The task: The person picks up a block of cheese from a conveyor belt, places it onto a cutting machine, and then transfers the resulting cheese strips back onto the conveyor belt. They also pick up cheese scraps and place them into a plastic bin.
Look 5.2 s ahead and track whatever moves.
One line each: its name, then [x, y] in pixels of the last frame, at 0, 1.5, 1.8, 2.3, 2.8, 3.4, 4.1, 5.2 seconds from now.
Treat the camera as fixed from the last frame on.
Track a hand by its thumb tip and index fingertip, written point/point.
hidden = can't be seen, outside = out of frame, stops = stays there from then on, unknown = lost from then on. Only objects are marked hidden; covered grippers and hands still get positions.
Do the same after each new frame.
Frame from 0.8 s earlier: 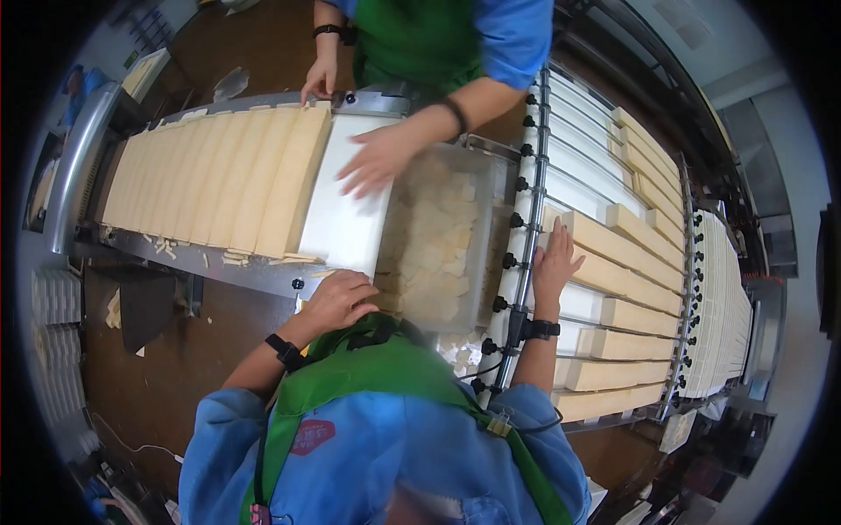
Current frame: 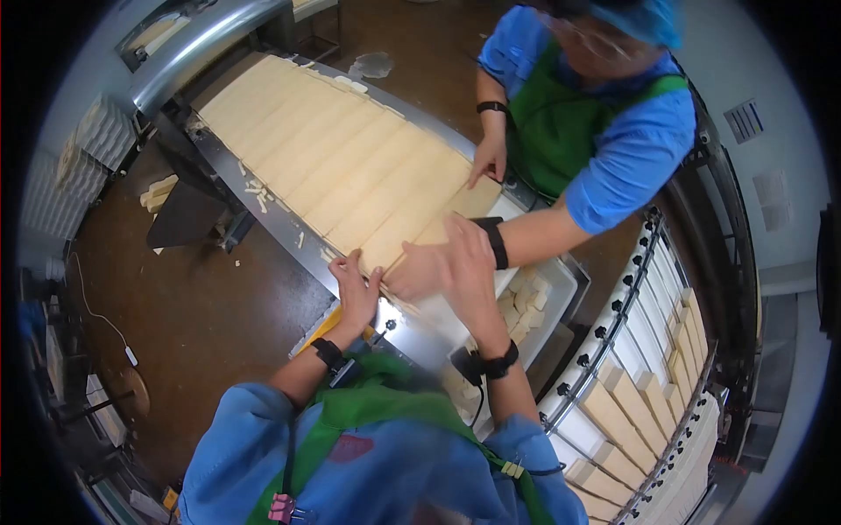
long pale yellow cheese block: [428, 226] [468, 246] [490, 271] [585, 431] [602, 444] [623, 430] hidden [602, 450]
long pale yellow cheese block: [406, 210] [406, 210] [406, 210] [406, 210] [406, 210] [406, 210] [380, 185] [448, 248]
left hand: [377, 271]/[355, 250] [427, 281]/[416, 232] [436, 288]/[438, 249] [571, 439]/[597, 416] [581, 429]/[600, 415] [495, 359]/[517, 347] [351, 233]/[323, 208] [403, 269]/[405, 223]
right hand: [436, 253]/[449, 216] [510, 224]/[526, 229] [533, 266]/[549, 267] [618, 450]/[616, 452] [590, 428]/[604, 432] [582, 408]/[612, 409] [416, 151]/[432, 139] [501, 251]/[514, 259]

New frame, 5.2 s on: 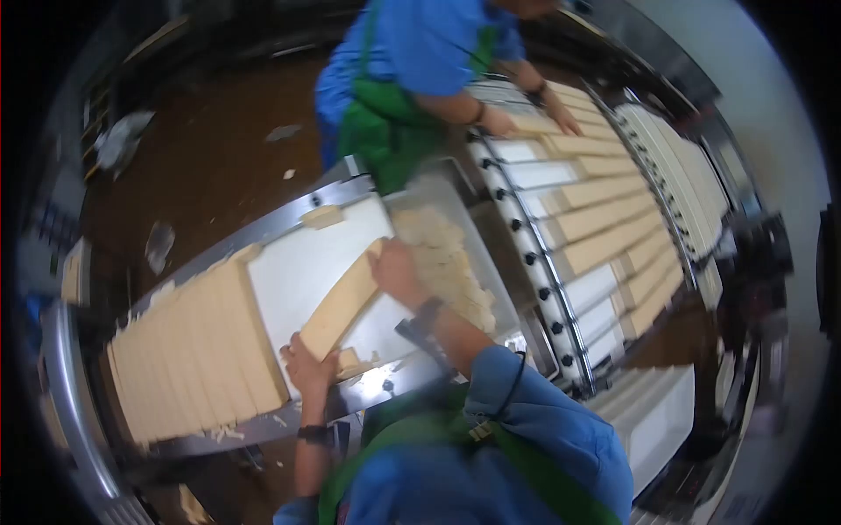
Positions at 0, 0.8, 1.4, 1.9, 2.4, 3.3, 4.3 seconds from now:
long pale yellow cheese block: [342, 302] [589, 293] [605, 282] [610, 277] [614, 277] [611, 276] hidden
long pale yellow cheese block: [258, 335] [258, 335] [258, 335] [258, 335] [258, 335] [258, 335] [275, 323]
left hand: [340, 354]/[301, 331] [593, 318]/[589, 287] [590, 291]/[595, 269] [581, 296]/[585, 269] [588, 297]/[586, 266] [527, 298]/[516, 260] [299, 380]/[263, 386]
right hand: [368, 256]/[383, 246] [626, 259]/[622, 263] [617, 270]/[631, 265] [584, 298]/[595, 275] [581, 304]/[597, 278] [574, 299]/[592, 271] [236, 284]/[234, 264]

